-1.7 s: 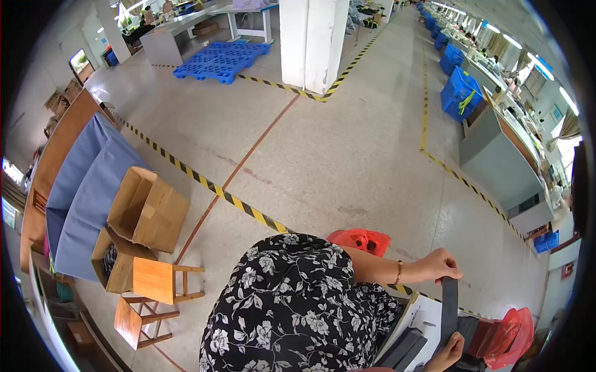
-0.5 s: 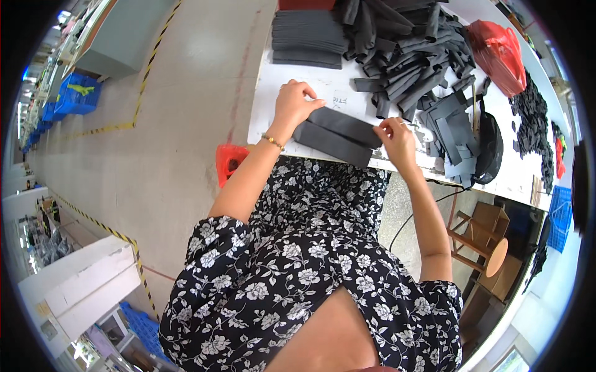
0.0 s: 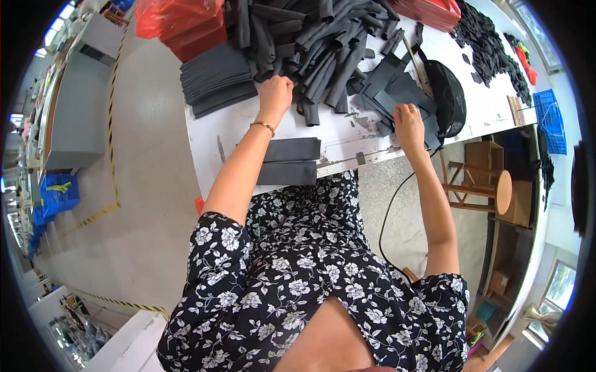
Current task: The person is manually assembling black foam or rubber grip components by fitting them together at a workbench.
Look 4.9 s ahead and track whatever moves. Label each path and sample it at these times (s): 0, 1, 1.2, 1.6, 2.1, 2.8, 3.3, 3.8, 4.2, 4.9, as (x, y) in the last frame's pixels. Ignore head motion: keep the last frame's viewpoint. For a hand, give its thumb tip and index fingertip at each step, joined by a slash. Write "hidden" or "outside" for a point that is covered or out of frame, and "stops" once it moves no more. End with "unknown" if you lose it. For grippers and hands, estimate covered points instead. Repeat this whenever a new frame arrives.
black fabric sleeve strip: hidden (248, 105) (232, 115) (205, 120) (218, 117) (175, 143) (185, 134) (196, 138) (187, 149) (210, 152)
flat black insert piece: (402, 100) (289, 103) (281, 112) (312, 111) (308, 116) (284, 141) (283, 127) hidden hidden hidden
left hand: (292, 83)/(291, 81) (265, 107)/(269, 100) (253, 109)/(258, 97) (226, 101)/(230, 99) (239, 98)/(247, 96) (239, 112)/(243, 83) (226, 103)/(247, 93) (217, 106)/(238, 90) (223, 115)/(246, 97) (198, 134)/(203, 125)
right hand: (395, 112)/(398, 108) (313, 116)/(301, 100) (283, 135)/(274, 118) (311, 129)/(305, 95) (308, 126)/(287, 113) (283, 150)/(268, 122) (298, 147)/(294, 134) (300, 132)/(298, 128) (291, 132)/(289, 129) (313, 144)/(309, 143)

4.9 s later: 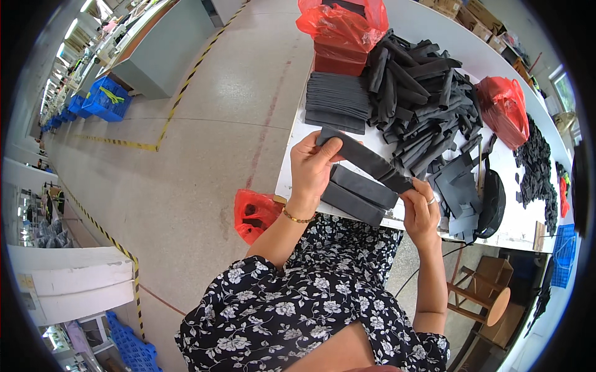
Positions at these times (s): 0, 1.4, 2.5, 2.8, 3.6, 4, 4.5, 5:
black fabric sleeve strip: (363, 159) (376, 158) (371, 180) (368, 189) (373, 192) stops
black fabric sleeve strip: hidden hidden hidden hidden (396, 156) (394, 127) (348, 126) (347, 127)
flat black insert piece: hidden hidden hidden hidden (448, 193) (405, 172) (415, 180) (407, 173)
left hand: (335, 139)/(341, 134) (337, 135)/(337, 135) (349, 158)/(346, 149) (345, 165)/(344, 155) (390, 154)/(387, 159) (392, 166)/(398, 151) (358, 134)/(362, 133) (358, 133)/(364, 131)
right hand: (404, 195)/(408, 192) (405, 171)/(402, 172) (396, 191)/(397, 192) (390, 198)/(402, 200) (441, 201)/(441, 198) (405, 186)/(409, 170) (409, 192)/(418, 172) (406, 183)/(406, 164)

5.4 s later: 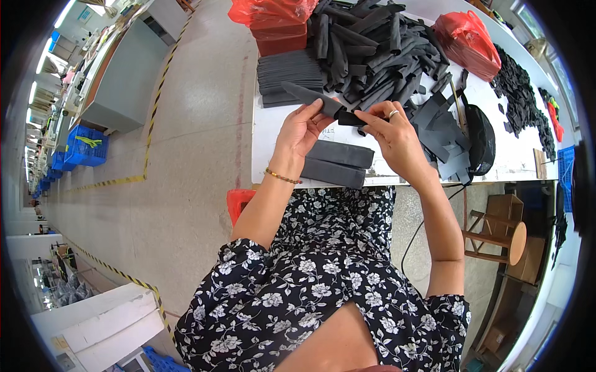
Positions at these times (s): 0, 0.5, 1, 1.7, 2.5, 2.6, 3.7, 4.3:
black fabric sleeve strip: (312, 99) (307, 102) (295, 109) (300, 109) (304, 115) (303, 114) (327, 121) (336, 147)
flat black insert piece: (365, 120) (379, 123) (356, 131) hidden hidden hidden hidden hidden
left hand: (316, 100)/(325, 99) (329, 110)/(318, 91) (320, 103)/(339, 104) (317, 93)/(335, 89) (325, 103)/(347, 96) (323, 101)/(347, 94) (282, 110)/(286, 105) (303, 131)/(299, 129)
right hand: (369, 131)/(360, 115) (366, 130)/(360, 106) (362, 150)/(363, 133) (356, 141)/(358, 133) (349, 138)/(353, 131) (346, 134)/(352, 130) (361, 129)/(363, 126) (373, 155)/(379, 148)

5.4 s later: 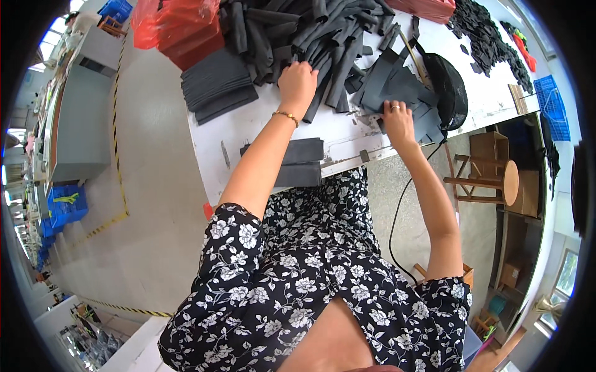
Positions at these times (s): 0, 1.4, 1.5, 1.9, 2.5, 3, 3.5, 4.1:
black fabric sleeve strip: hidden (243, 110) (244, 110) (236, 114) (251, 131) (234, 129) (241, 123) (240, 134)
flat black insert piece: (396, 105) (307, 132) (309, 129) (301, 131) (291, 146) (283, 146) hidden hidden
left hand: (317, 75)/(311, 76) (241, 108)/(250, 106) (242, 108)/(252, 106) (255, 116)/(256, 107) (246, 121)/(261, 115) (248, 126)/(265, 116) (253, 123)/(271, 114) (236, 135)/(258, 122)
right hand: (385, 113)/(388, 106) (306, 142)/(291, 127) (305, 138)/(291, 125) (294, 141)/(283, 113) (298, 157)/(290, 142) (288, 158)/(288, 147) (294, 154)/(291, 145) (295, 157)/(292, 155)

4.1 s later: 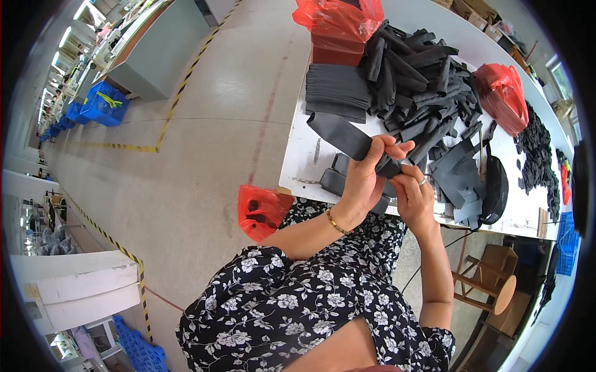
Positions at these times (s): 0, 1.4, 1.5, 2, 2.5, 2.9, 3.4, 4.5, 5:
black fabric sleeve strip: (352, 141) (360, 146) (360, 148) (363, 150) (373, 164) (375, 181) stops
black fabric sleeve strip: hidden hidden hidden hidden hidden hidden (419, 131) (363, 120) (369, 127)
flat black insert piece: hidden hidden hidden hidden hidden hidden (439, 191) (421, 173) (429, 170)
left hand: (376, 139)/(390, 140) (333, 128)/(349, 117) (318, 125)/(328, 118) (330, 123)/(336, 122) (343, 137)/(341, 141) (371, 140)/(368, 137) (420, 143)/(415, 140) (364, 118)/(372, 119) (375, 129)/(381, 127)
right hand: (394, 181)/(398, 178) (395, 168)/(402, 164) (398, 169)/(405, 167) (391, 168)/(395, 158) (393, 180)/(401, 173) (426, 184)/(432, 183) (433, 197)/(434, 195) (414, 180)/(420, 162) (416, 170)/(418, 157)

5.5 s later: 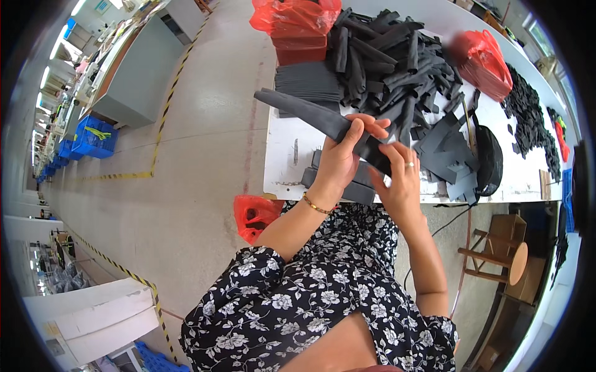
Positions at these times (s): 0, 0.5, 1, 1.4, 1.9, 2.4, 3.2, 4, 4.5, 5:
black fabric sleeve strip: (315, 114) (312, 121) (300, 115) (312, 118) (329, 129) (325, 137) (327, 137) (323, 138) (325, 136) (337, 139)
flat black insert piece: (376, 155) (362, 157) (357, 152) (361, 153) hidden hidden hidden hidden hidden hidden
left hand: (360, 124)/(373, 121) (347, 125)/(365, 126) (328, 110)/(344, 118) (348, 126)/(362, 138) (336, 114)/(352, 109) (342, 130)/(360, 126) (347, 134)/(365, 132) (319, 127)/(341, 122) (297, 125)/(310, 112) (304, 119)/(308, 112)
right hand: (374, 170)/(384, 146) (359, 163)/(360, 149) (373, 177)/(376, 172) (362, 170)/(366, 163) (383, 172)/(386, 164) (377, 170)/(379, 164) (373, 174)/(372, 170) (376, 155)/(380, 152) (365, 155)/(371, 152) (366, 155)/(370, 151)

